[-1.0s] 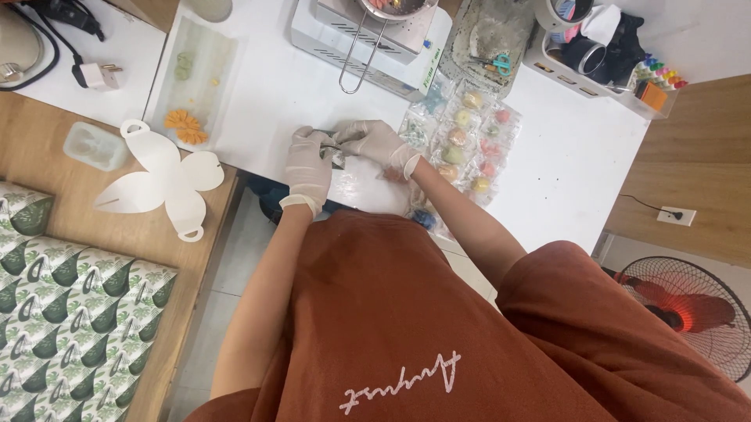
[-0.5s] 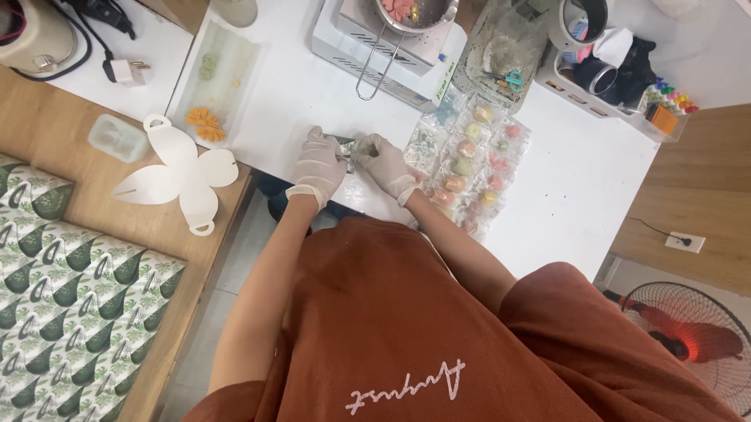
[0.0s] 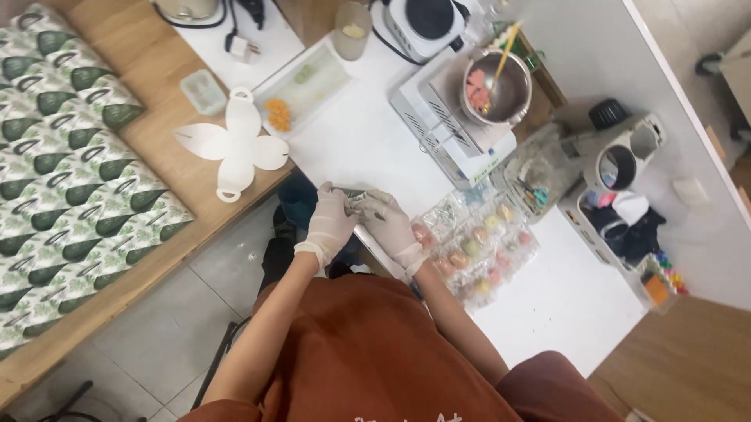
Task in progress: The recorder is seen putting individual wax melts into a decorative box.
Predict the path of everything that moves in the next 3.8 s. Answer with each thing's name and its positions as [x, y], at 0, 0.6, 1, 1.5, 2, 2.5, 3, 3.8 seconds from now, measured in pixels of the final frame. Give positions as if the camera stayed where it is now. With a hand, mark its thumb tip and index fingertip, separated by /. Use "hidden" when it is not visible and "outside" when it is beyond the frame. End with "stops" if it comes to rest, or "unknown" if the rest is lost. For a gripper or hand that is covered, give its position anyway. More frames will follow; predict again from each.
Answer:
green leaf-patterned gift box: [353, 202] [246, 181] [130, 121] [136, 103] [130, 103] hidden hidden hidden
white petal-shaped unfolded box: [238, 145] [238, 145] [238, 125] [290, 139] [333, 162] [375, 171] stops
left hand: [355, 215]/[345, 207] [254, 194]/[235, 186] [154, 135]/[128, 132] [155, 107]/[127, 106] [144, 108]/[120, 101] [267, 156]/[253, 136] [411, 232]/[399, 223] [414, 226]/[410, 224]
right hand: [363, 217]/[358, 207] [271, 173]/[280, 156] [286, 131]/[293, 132] [346, 162]/[353, 158] [385, 186]/[391, 186] [434, 196]/[438, 190] [437, 264]/[442, 235] [419, 244]/[427, 233]

